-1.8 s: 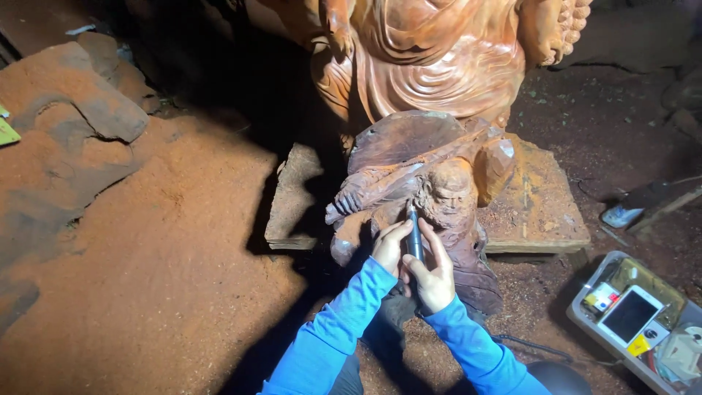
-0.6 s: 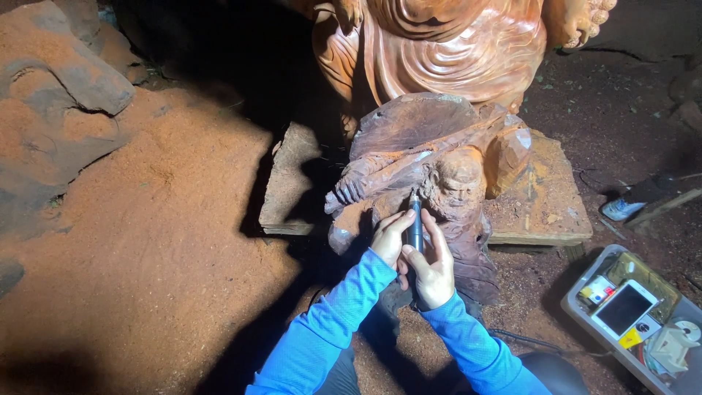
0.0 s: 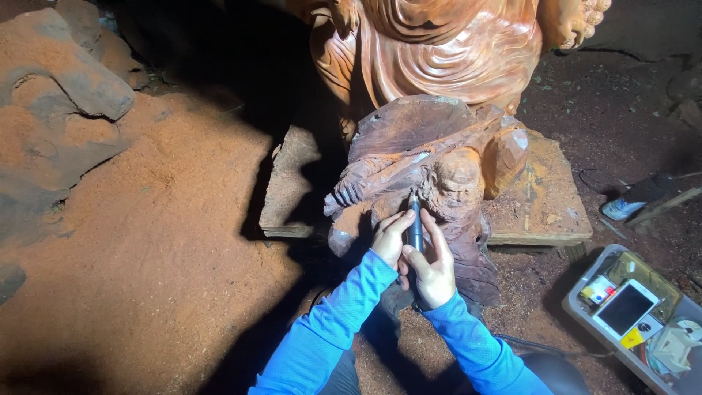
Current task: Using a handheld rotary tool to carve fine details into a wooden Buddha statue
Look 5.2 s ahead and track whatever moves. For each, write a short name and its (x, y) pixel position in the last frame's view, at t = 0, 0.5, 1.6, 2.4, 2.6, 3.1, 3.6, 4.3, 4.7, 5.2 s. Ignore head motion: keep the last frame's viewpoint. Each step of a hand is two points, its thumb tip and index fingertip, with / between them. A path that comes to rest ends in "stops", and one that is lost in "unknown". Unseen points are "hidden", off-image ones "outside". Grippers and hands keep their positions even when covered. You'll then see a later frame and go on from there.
black corded rotary carving tool: (416, 236) (428, 250) (425, 225) (428, 228) (429, 229) (427, 229) (428, 230) (440, 244) (422, 227) (419, 228)
left hand: (417, 212)/(418, 214) (420, 231)/(418, 239) (395, 205)/(418, 205) (401, 207)/(420, 209) (402, 208)/(421, 209) (401, 208)/(420, 210) (404, 210)/(422, 213) (419, 221)/(434, 220) (401, 206)/(418, 208) (399, 206)/(417, 210)
right hand: (408, 247)/(424, 211) (432, 272)/(426, 230) (423, 240)/(415, 222) (425, 242)/(417, 224) (425, 242)/(417, 224) (424, 241)/(415, 225) (423, 243)/(415, 225) (433, 263)/(430, 238) (420, 246)/(415, 225) (417, 245)/(411, 225)

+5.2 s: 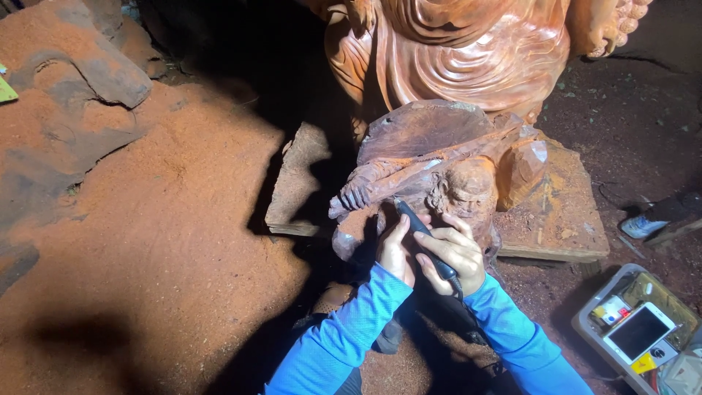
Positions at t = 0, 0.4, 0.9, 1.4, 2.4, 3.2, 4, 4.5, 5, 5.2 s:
black corded rotary carving tool: (424, 238) (428, 242) (446, 265) (453, 274) (453, 267) (441, 245) (453, 242) (449, 244) (445, 245) (442, 243)
left hand: (406, 214)/(424, 218) (409, 217)/(425, 221) (424, 234)/(444, 234) (427, 246)/(446, 250) (437, 232)/(450, 234) (439, 213)/(449, 223) (438, 212)/(452, 219) (436, 213)/(448, 220) (433, 214)/(445, 221) (429, 213)/(442, 220)
right hand: (420, 256)/(416, 235) (422, 256)/(419, 236) (433, 279)/(439, 256) (453, 287)/(456, 265) (441, 280)/(443, 269) (422, 254)/(425, 241) (440, 257)/(440, 242) (438, 256)/(437, 242) (432, 257)/(433, 244) (430, 255)/(430, 243)

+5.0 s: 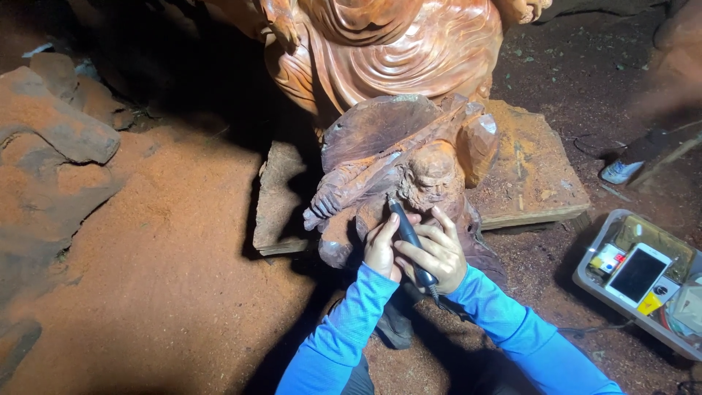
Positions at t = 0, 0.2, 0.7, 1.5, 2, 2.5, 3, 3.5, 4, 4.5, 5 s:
black corded rotary carving tool: (411, 242) (409, 241) (406, 242) (439, 326) (412, 262) (397, 240) (398, 240) (405, 237) (404, 238) (397, 238) (404, 238)
left hand: (396, 213)/(410, 218) (393, 214)/(409, 217) (390, 214)/(407, 218) (423, 300)/(440, 302) (398, 237)/(406, 238) (384, 217)/(396, 216) (385, 215)/(396, 213) (395, 215)/(404, 212) (394, 214)/(406, 213) (386, 216)/(397, 212) (395, 215)/(405, 214)
right hand: (398, 258)/(396, 245) (395, 257)/(393, 245) (391, 255)/(390, 244) (423, 346)/(423, 330) (395, 284)/(394, 266) (384, 258)/(379, 244) (384, 256)/(380, 244) (389, 255)/(386, 241) (389, 255)/(385, 241) (384, 256)/(380, 242) (391, 256)/(387, 241)

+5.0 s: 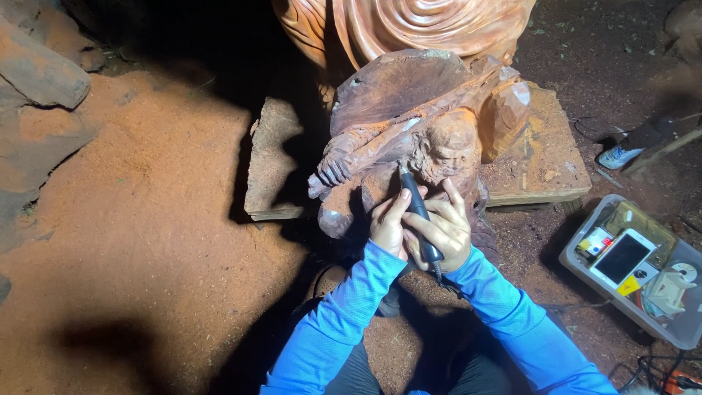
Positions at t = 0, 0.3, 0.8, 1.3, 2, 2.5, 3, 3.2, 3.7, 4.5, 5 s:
black corded rotary carving tool: (420, 214) (415, 215) (421, 215) (421, 214) (441, 260) (452, 229) (451, 218) (451, 218) (455, 221) (461, 237) (432, 256)
left hand: (410, 189)/(419, 189) (406, 192)/(416, 188) (409, 190)/(420, 188) (410, 189)/(420, 187) (425, 220)/(439, 218) (441, 188)/(453, 192) (439, 178)/(452, 181) (438, 177)/(451, 179) (440, 182)/(452, 183) (449, 191)/(458, 192) (435, 221)/(444, 233)
right hand: (407, 232)/(403, 216) (403, 234)/(398, 218) (409, 231)/(404, 217) (408, 230)/(404, 215) (421, 276)/(423, 263) (431, 239)/(435, 223) (430, 229)/(435, 212) (430, 228)/(434, 210) (433, 231)/(438, 214) (437, 249)/(440, 229) (453, 274)/(424, 258)

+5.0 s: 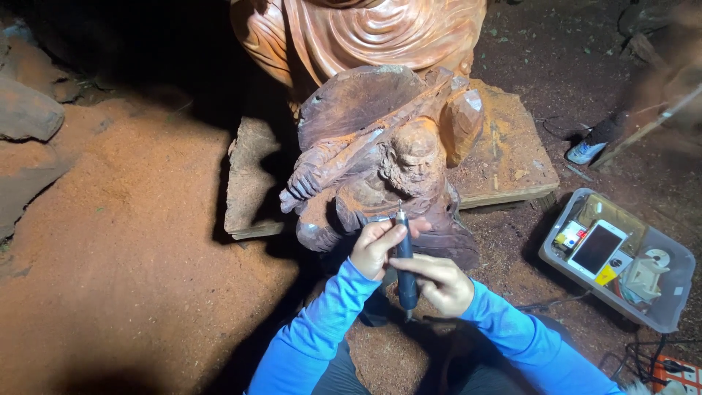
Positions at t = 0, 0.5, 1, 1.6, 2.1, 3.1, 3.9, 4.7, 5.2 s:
black corded rotary carving tool: (405, 261) (403, 234) (408, 235) (410, 234) (405, 234) (411, 231) stops
left hand: (404, 226)/(415, 237) (401, 199)/(403, 207) (409, 200)/(410, 208) (417, 203)/(418, 213) (407, 200)/(406, 210) (418, 194)/(417, 206) (417, 194)/(418, 206) (418, 196)/(416, 210) (410, 192)/(411, 204)
right hand: (425, 277)/(397, 264) (402, 247)/(407, 206) (407, 249)/(413, 208) (413, 241)/(418, 204) (405, 247)/(407, 208) (407, 242)/(412, 205) stops

